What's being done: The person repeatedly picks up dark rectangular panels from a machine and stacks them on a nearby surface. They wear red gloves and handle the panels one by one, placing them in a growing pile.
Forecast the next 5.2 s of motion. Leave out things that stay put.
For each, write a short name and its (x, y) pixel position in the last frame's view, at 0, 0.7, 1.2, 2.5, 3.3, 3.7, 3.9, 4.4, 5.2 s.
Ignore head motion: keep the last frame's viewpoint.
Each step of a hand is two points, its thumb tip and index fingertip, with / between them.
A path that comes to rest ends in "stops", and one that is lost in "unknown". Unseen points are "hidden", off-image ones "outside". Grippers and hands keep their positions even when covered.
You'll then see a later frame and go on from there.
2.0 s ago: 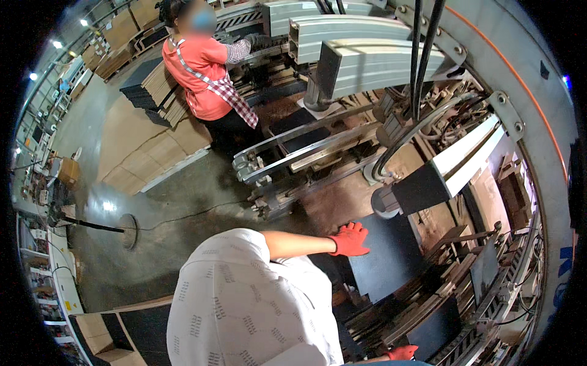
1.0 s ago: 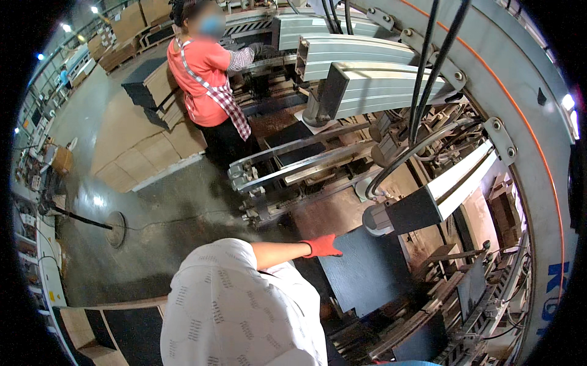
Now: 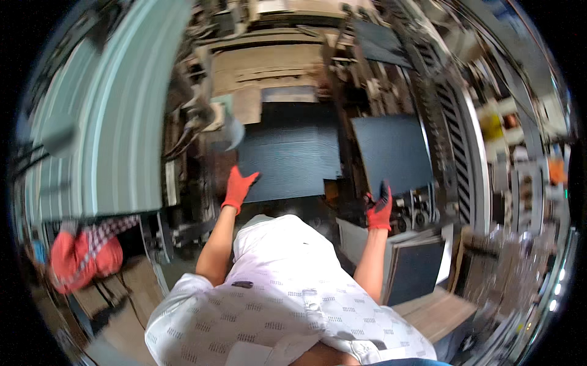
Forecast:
dark rectangular panel: (394, 153) (411, 207) (415, 277) (423, 266) stops
dark rectangular panel: (283, 165) (278, 160) (278, 159) (405, 125) (409, 126) (409, 128) (405, 119) (408, 125) (410, 125)
dark rectangular panel: hidden hidden hidden (292, 137) (292, 137) (292, 137) (292, 137) (296, 141) (309, 138)
left hand: (258, 173)/(246, 165) (252, 169)/(249, 162) (245, 160)/(247, 158) (390, 128)/(383, 125) (385, 119)/(392, 121) (381, 119)/(391, 125) (378, 118)/(387, 122) (262, 154)/(249, 147) (268, 171)/(276, 155)
right hand: (385, 189)/(382, 181) (383, 262)/(400, 252) (396, 311)/(398, 308) (392, 169)/(415, 163) (401, 173)/(416, 158) (402, 172)/(418, 159) (402, 169)/(415, 153) (404, 173)/(417, 159) (407, 174)/(419, 160)

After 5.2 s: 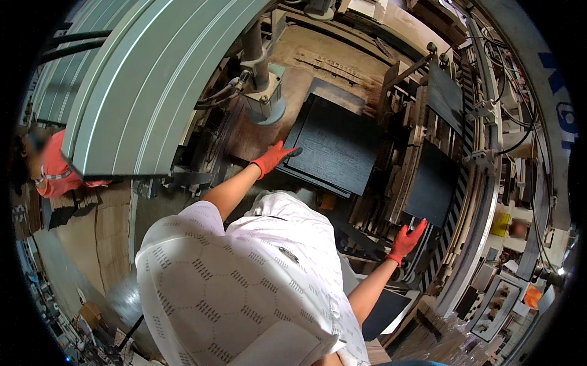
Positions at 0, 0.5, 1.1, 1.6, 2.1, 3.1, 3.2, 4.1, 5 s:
dark rectangular panel: (433, 183) (434, 186) (424, 193) (380, 238) (373, 306) (374, 296) (373, 299) (360, 321) (355, 336)
stack of dark panels: (382, 312) (382, 312) (382, 312) (382, 312) (382, 312) (370, 301) (370, 303) (361, 323) (355, 335)
left hand: (282, 157)/(297, 146) (292, 151)/(285, 142) (295, 141)/(286, 112) (365, 172)/(369, 176) (374, 274)/(391, 267) (381, 264)/(383, 260) (380, 268)/(381, 264) (347, 324)/(343, 314) (364, 323)/(367, 307)
right hand: (407, 225)/(425, 219) (411, 223)/(421, 223) (398, 208)/(396, 205) (347, 269)/(349, 262) (339, 318)/(328, 319) (343, 320)/(338, 323) (343, 321)/(339, 324) (317, 321)/(326, 319) (327, 361)/(329, 355)

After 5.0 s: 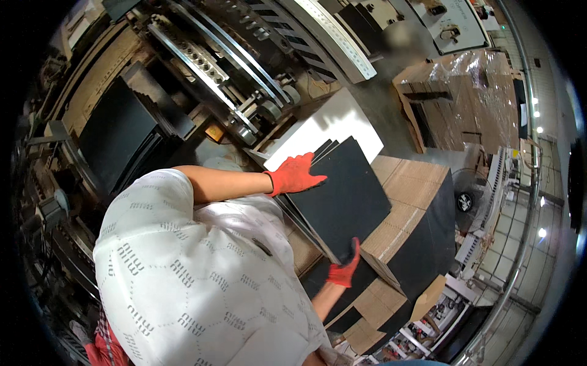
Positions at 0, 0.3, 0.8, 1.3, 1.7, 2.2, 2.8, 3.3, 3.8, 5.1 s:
dark rectangular panel: (341, 197) (356, 184) hidden hidden hidden hidden hidden hidden hidden hidden
stack of dark panels: (337, 198) (359, 187) (346, 146) (366, 166) (357, 166) (353, 164) (347, 156) (340, 143) (333, 133) (288, 274)
left hand: (322, 181)/(311, 163) (325, 184)/(311, 157) (355, 108)/(367, 100) unknown
right hand: (353, 244)/(351, 235) (381, 218)/(403, 215) (360, 205)/(398, 211) (361, 217)/(387, 240) (355, 222)/(368, 237) (340, 239)/(356, 231) (335, 227)/(346, 226) unknown

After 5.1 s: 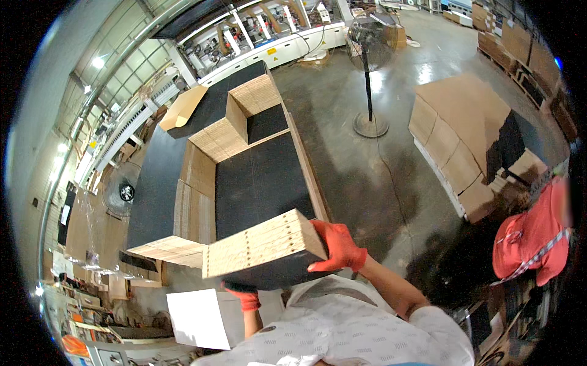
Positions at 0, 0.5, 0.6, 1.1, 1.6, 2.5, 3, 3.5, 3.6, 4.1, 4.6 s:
stack of dark panels: (266, 252) (338, 200) (351, 178) (329, 132) (288, 121) (275, 119) (270, 123) (266, 119) stops
left hand: (225, 282)/(222, 267) (287, 214)/(291, 208) (301, 196)/(302, 191) (297, 128)/(300, 138) (262, 124)/(263, 129) (275, 131)/(269, 140) (262, 148)/(258, 152) (246, 145)/(240, 155) (246, 153)/(239, 157) (250, 141)/(242, 150) (265, 132)/(257, 146)
right hand: (309, 270)/(304, 225) (376, 217)/(383, 183) (382, 196)/(392, 169) (360, 125)/(358, 126) (302, 105)/(298, 113) (290, 105)/(288, 112) (278, 103)/(279, 113) (277, 103)/(280, 112) (277, 102)/(279, 111) (281, 99)/(284, 112) (296, 68)/(293, 77)

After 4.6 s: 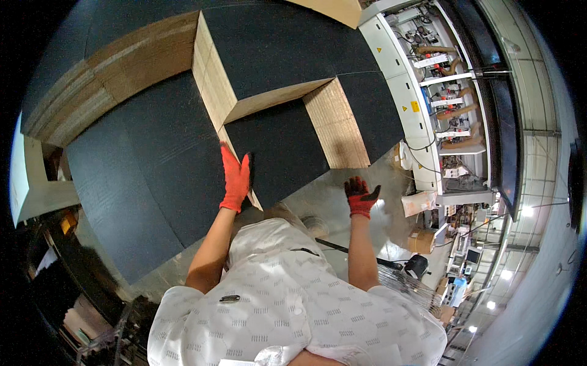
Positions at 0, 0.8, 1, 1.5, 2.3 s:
left hand: (247, 156)/(224, 143) (320, 113)/(299, 94) (308, 91)/(299, 82) (348, 122)/(332, 107) (332, 146)/(315, 124)
right hand: (380, 186)/(364, 179) (408, 136)/(403, 125) (405, 136)/(403, 124) (409, 130)/(404, 116) (403, 116)/(387, 102)

